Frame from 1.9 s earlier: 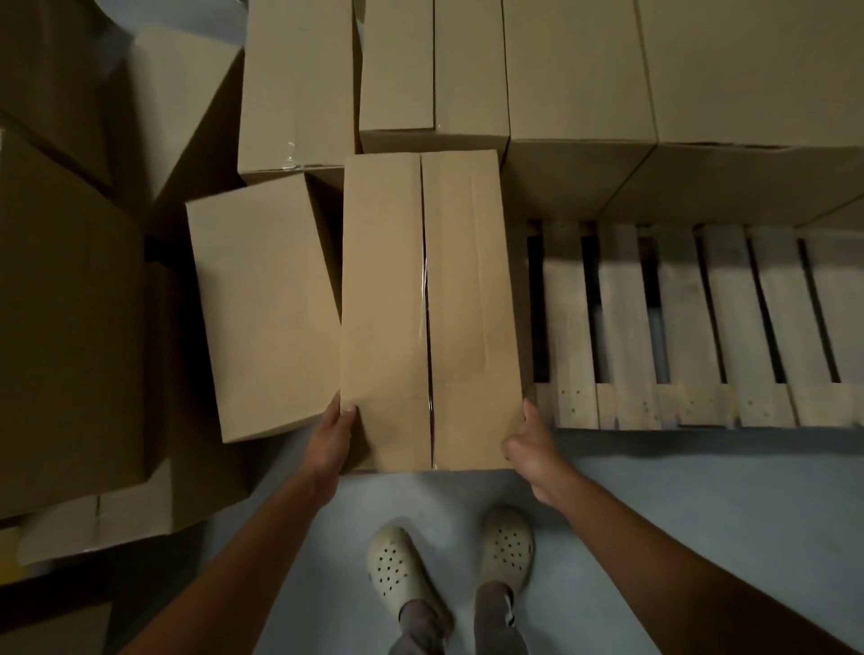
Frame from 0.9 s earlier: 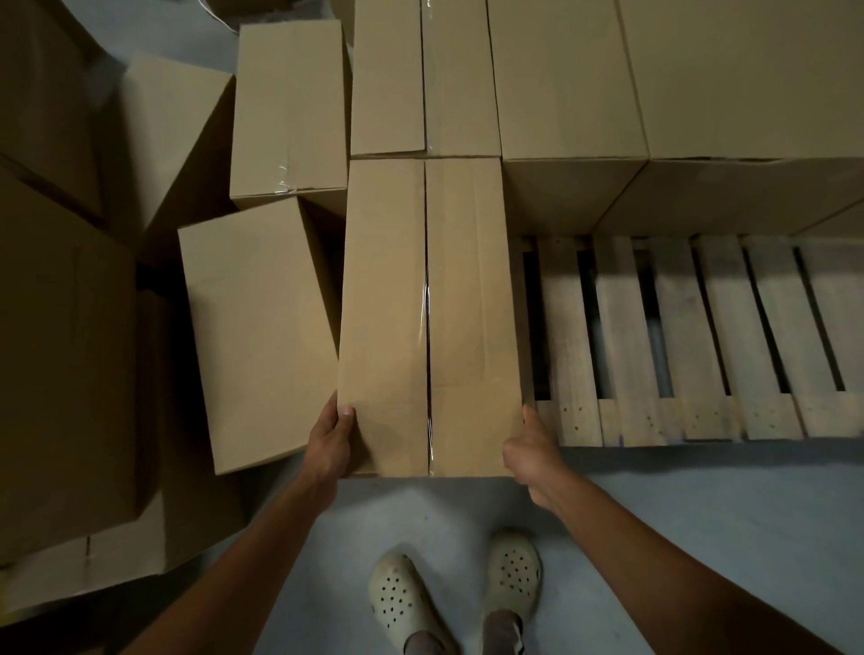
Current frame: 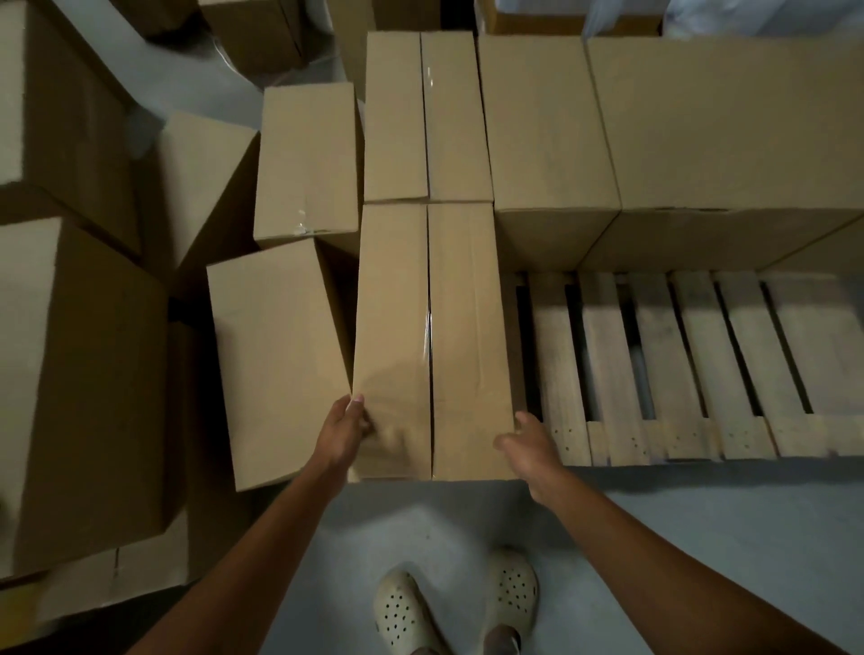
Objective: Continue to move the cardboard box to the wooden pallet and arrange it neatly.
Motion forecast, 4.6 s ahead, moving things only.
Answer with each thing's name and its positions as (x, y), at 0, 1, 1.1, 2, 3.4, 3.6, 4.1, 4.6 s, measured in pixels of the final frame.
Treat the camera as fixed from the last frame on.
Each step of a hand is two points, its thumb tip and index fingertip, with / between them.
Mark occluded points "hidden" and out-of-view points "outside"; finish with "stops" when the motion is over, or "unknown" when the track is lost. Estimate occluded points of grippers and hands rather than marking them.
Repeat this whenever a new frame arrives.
cardboard box with shiny taped seam: (431, 340) (420, 319) stops

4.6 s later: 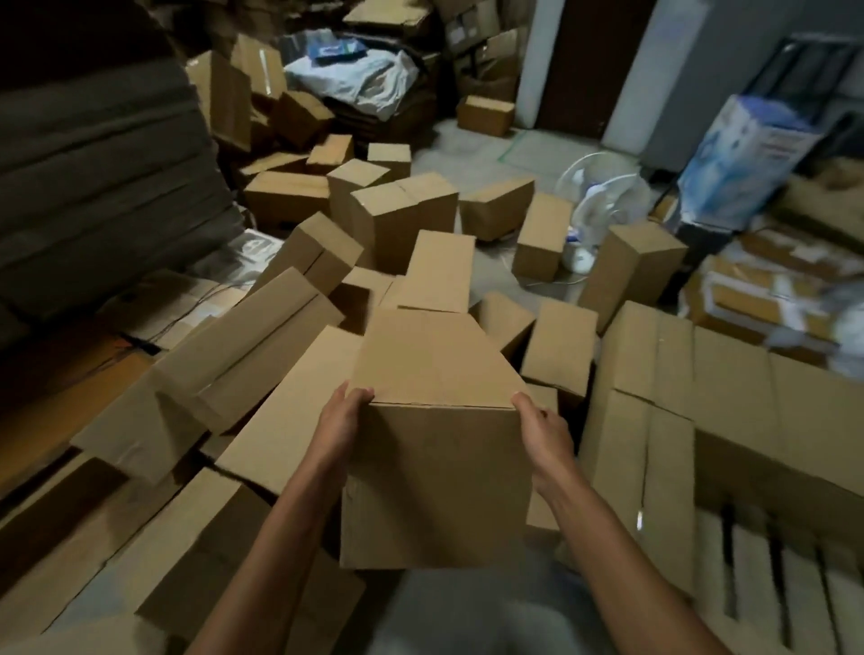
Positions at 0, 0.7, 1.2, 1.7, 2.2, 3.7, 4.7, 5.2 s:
taped brown cardboard box: (435, 425) (794, 554) outside outside (847, 576) (734, 532) (737, 523) (739, 524)
left hand: (366, 384)/(375, 380) (787, 544)/(768, 511) outside outside (840, 583)/(816, 561) (676, 571)/(684, 586) (694, 581)/(701, 591) (713, 625)/(702, 574)
right hand: (517, 390)/(512, 415) outside outside outside outside (804, 653)/(809, 632) (810, 651)/(819, 627) outside/(788, 611)

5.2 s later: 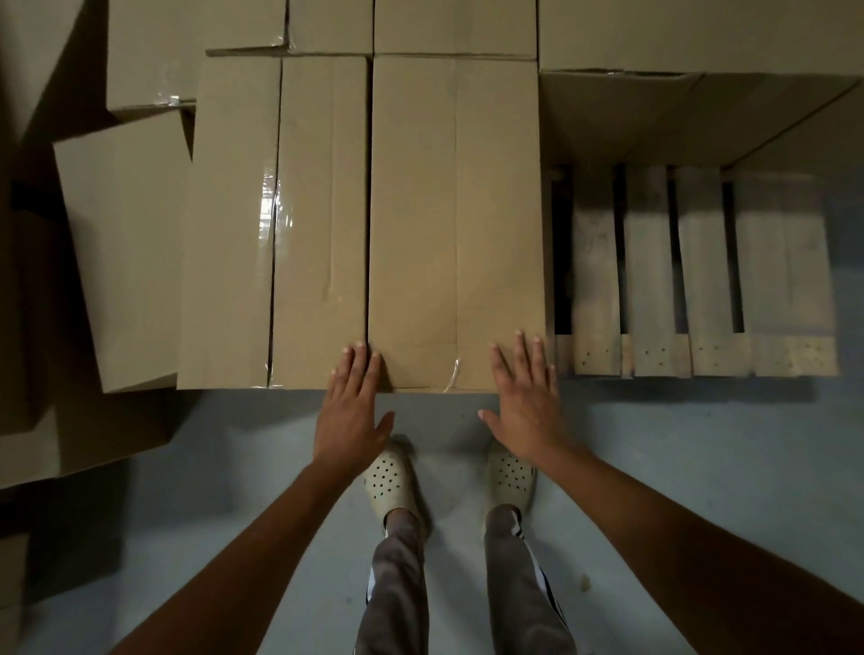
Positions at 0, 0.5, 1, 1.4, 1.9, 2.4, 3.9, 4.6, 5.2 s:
plain brown cardboard box: (13, 311) (13, 311) (13, 311) (13, 311) (13, 311) (13, 311) (49, 269) (133, 261) (89, 243)
left hand: (395, 409)/(369, 348) (380, 339)/(321, 263) unknown
right hand: (478, 407)/(498, 337) (480, 338)/(534, 254) unknown

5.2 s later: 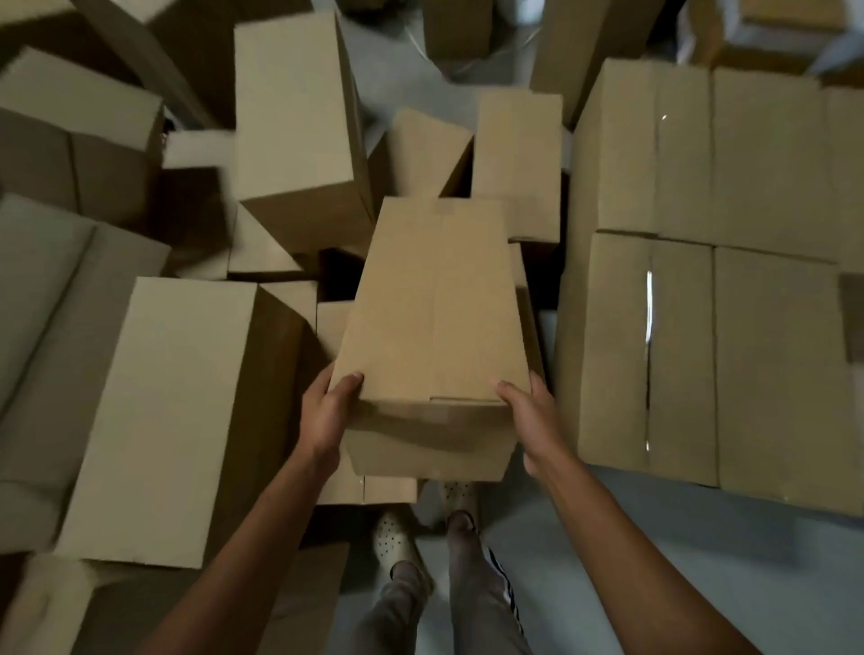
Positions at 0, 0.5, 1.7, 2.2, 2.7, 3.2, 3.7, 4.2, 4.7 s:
plain brown cardboard box: (435, 324) (444, 504) outside outside outside outside outside outside outside
left hand: (355, 372)/(355, 361) (233, 360)/(293, 355) unknown
right hand: (490, 376)/(506, 367) (649, 500)/(641, 398) unknown

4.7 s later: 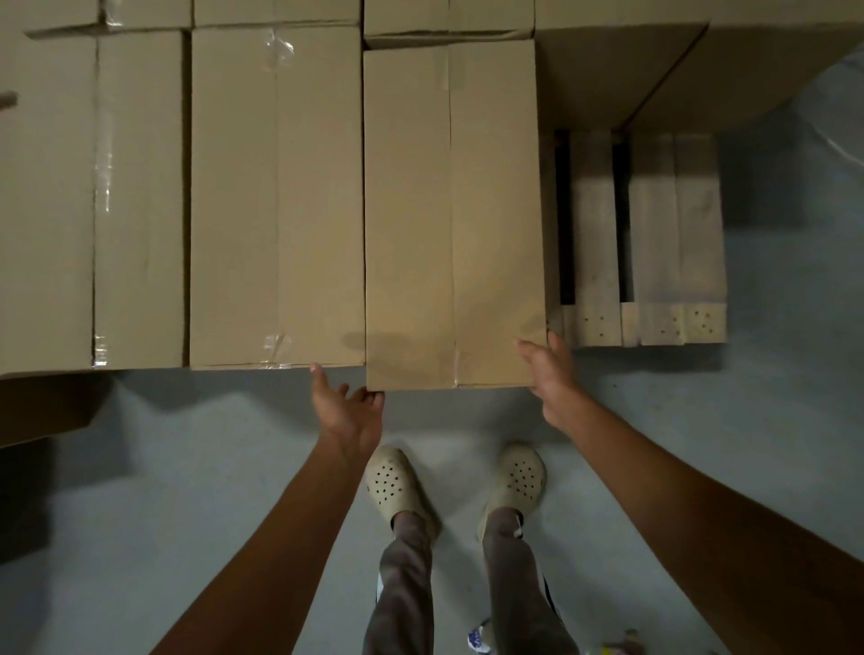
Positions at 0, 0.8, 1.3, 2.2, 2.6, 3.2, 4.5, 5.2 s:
plain brown cardboard box: (452, 216) (456, 195) (455, 191) (450, 198) (450, 198) (450, 198) (450, 198) hidden
left hand: (322, 364)/(353, 385) (323, 337)/(368, 342) (313, 337)/(368, 341) (315, 301)/(299, 246) unknown
right hand: (512, 338)/(536, 333) (493, 351)/(551, 303) (495, 367)/(553, 296) (447, 329)/(532, 247) unknown

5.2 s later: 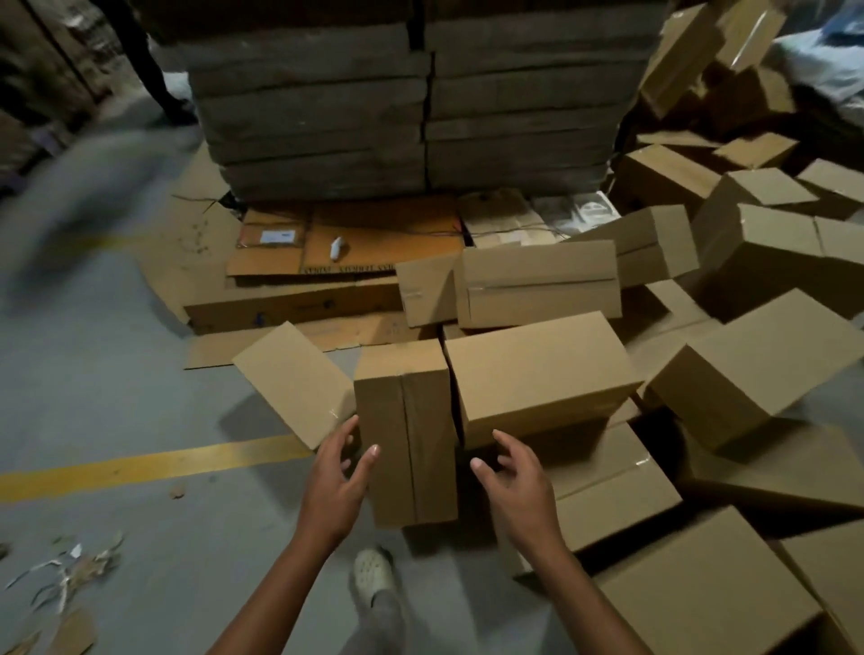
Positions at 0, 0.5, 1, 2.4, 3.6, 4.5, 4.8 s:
taped brown cardboard box: (406, 429) (406, 429) (413, 435) (408, 308) outside hidden hidden
left hand: (373, 448)/(359, 415) (336, 331)/(331, 331) (358, 352)/(363, 359) (285, 184)/(314, 214) unknown
right hand: (476, 459)/(495, 428) (429, 346)/(443, 340) (436, 357)/(448, 359) (395, 201)/(427, 233) unknown

